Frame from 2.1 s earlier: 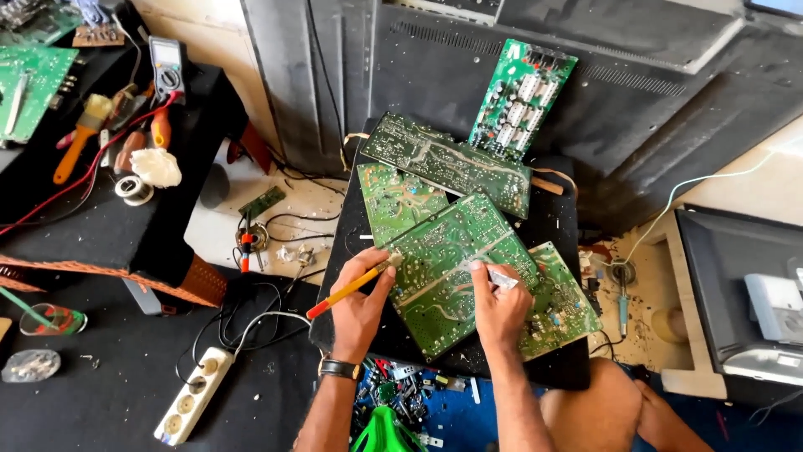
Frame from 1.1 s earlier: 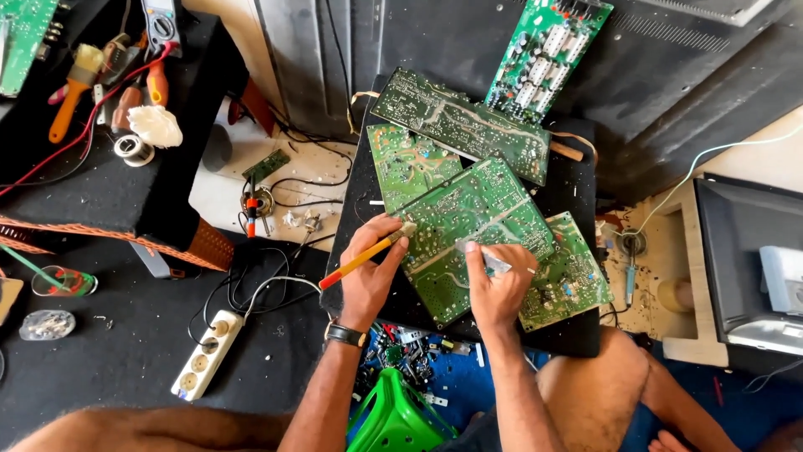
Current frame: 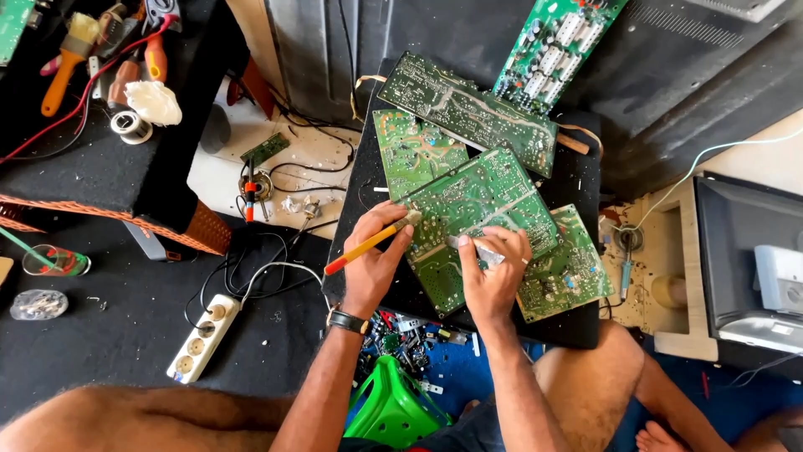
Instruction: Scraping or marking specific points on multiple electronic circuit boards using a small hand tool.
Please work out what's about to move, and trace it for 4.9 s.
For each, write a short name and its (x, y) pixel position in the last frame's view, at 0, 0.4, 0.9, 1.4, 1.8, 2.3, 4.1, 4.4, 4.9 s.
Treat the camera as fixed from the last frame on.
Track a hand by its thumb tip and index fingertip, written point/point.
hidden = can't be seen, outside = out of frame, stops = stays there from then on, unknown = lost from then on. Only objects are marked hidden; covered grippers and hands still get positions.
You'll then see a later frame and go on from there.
yellow paintbrush with red tip: (373, 241) (374, 241) (373, 241) (374, 242) (375, 243) (377, 248) (495, 423) (448, 271) (375, 242)
small silver scraper blade: (481, 250) (483, 249) (489, 247) (486, 246) (482, 249) (488, 252) (486, 253) (490, 255) (500, 249)
left hand: (415, 227)/(407, 213) (416, 226)/(407, 214) (416, 227)/(408, 213) (417, 227)/(408, 215) (418, 228)/(410, 214) (422, 231)/(413, 218) outside (456, 278)/(458, 254) (397, 239)/(392, 243)
right hand: (457, 237)/(466, 248) (462, 235)/(470, 245) (472, 233)/(476, 241) (466, 233)/(474, 245) (466, 234)/(472, 249) (466, 237)/(471, 249) (466, 240)/(470, 248) (468, 245)/(476, 250) (476, 234)/(476, 244)

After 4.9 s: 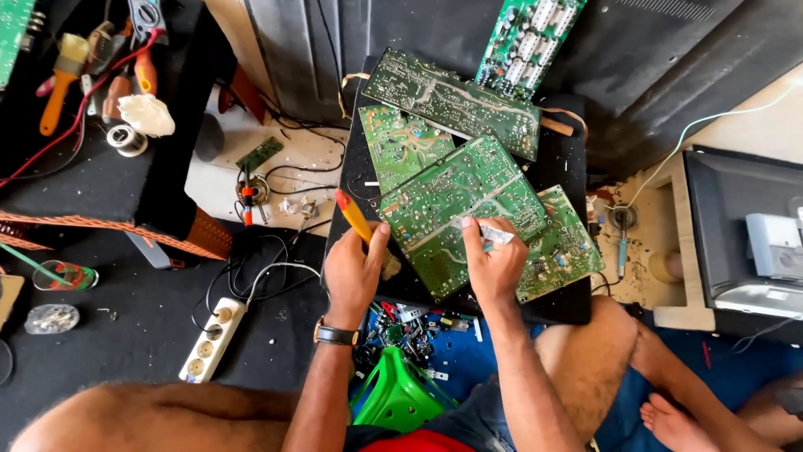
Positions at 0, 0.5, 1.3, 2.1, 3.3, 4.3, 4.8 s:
small silver scraper blade: (488, 231) (473, 229) (456, 237) (465, 240) (462, 232) (462, 236) (468, 234)
left hand: (386, 227)/(382, 231) (400, 233)/(384, 237) (401, 235)/(387, 239) (399, 240)/(388, 247) stops
right hand: (463, 217)/(464, 228) (456, 221)/(456, 234) (436, 231)/(444, 250) (448, 233)/(450, 242) (441, 222)/(448, 237) (445, 226)/(448, 239) (451, 223)/(453, 237)

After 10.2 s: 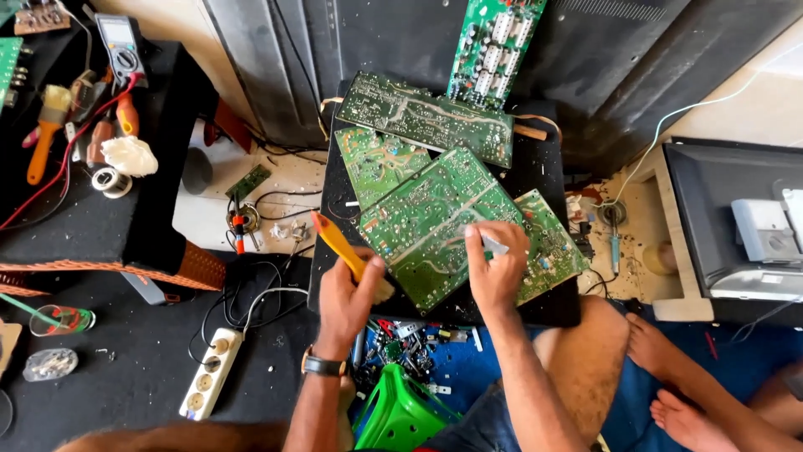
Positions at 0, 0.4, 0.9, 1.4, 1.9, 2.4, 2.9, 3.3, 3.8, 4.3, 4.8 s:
yellow paintbrush with red tip: (350, 256) (425, 209) (433, 296) (429, 229) (398, 229) (431, 300) (419, 315) (363, 292) (356, 293) (364, 301) (364, 300)
small silver scraper blade: (492, 244) (491, 246) (488, 245) (492, 246) (489, 248) (487, 246) (488, 246) (492, 244) (494, 246) (484, 226) (484, 205)
left hand: (381, 263)/(378, 262) (437, 229)/(413, 221) (466, 286)/(452, 279) (445, 227)/(437, 221) (418, 227)/(409, 219) (451, 297)/(446, 292) (447, 304)/(441, 294) (395, 284)/(384, 314) (378, 289)/(387, 326) (392, 289)/(393, 294) (390, 285)/(392, 291)
right hand: (468, 227)/(468, 234) (466, 230)/(470, 234) (469, 230)/(472, 238) (468, 231)/(474, 229) (466, 232)/(471, 236) (466, 233)/(470, 234) (467, 232)/(471, 235) (471, 233)/(472, 231) (474, 236)/(471, 231) (463, 212)/(460, 219) (472, 196)/(470, 199)

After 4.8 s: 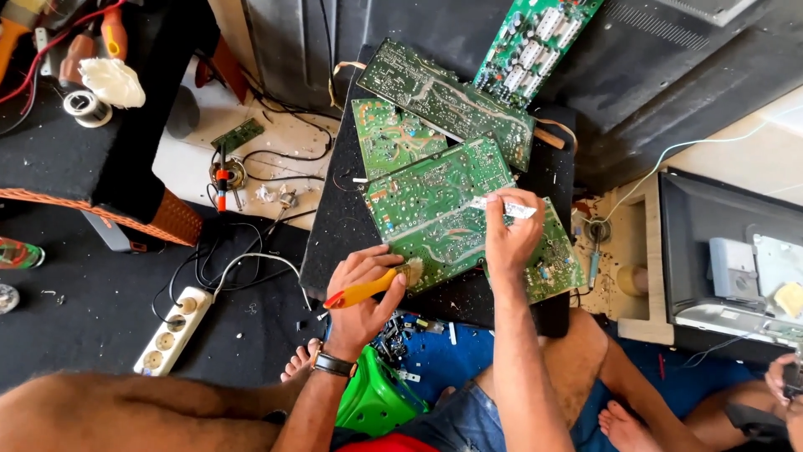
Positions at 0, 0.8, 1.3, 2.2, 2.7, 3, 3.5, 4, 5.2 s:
yellow paintbrush with red tip: (374, 286) (379, 288) (379, 288) (381, 288) (381, 288) (381, 289) (379, 288) (62, 302) (293, 384)
left hand: (405, 274)/(403, 281) (408, 274)/(403, 283) (409, 274)/(404, 284) (412, 274)/(407, 284) (411, 275)/(406, 284) (412, 275)/(406, 284) (413, 272)/(408, 281) (84, 306)/(77, 278) (312, 388)/(318, 385)

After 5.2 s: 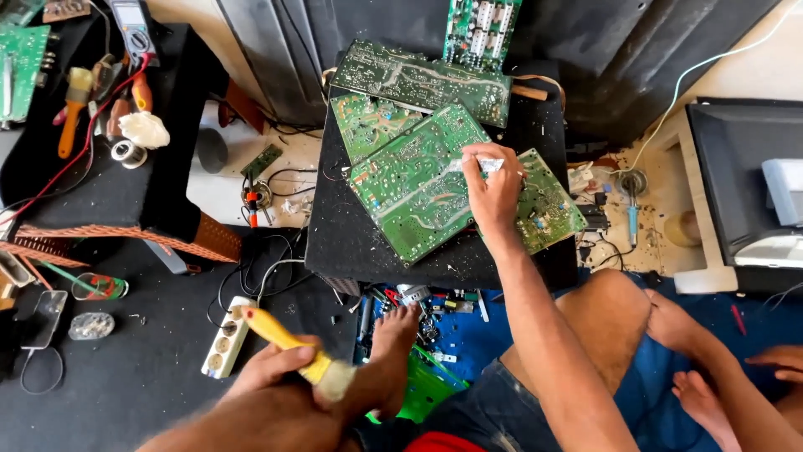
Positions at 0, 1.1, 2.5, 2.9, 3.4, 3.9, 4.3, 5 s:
yellow paintbrush with red tip: (296, 352) (344, 178) (344, 182) stops
small silver scraper blade: (481, 164) (473, 170) (477, 179) (481, 176) (480, 181) stops
left hand: (312, 354)/(320, 353) (371, 166)/(369, 178) (373, 171)/(372, 179) (375, 172)/(374, 179) (377, 174)/(373, 183) (378, 171)/(378, 176) stops
right hand: (466, 156)/(462, 156) (458, 159)/(455, 164) (457, 168)/(456, 174) (459, 166)/(458, 169) (459, 171)/(459, 172) (458, 168)/(456, 178) stops

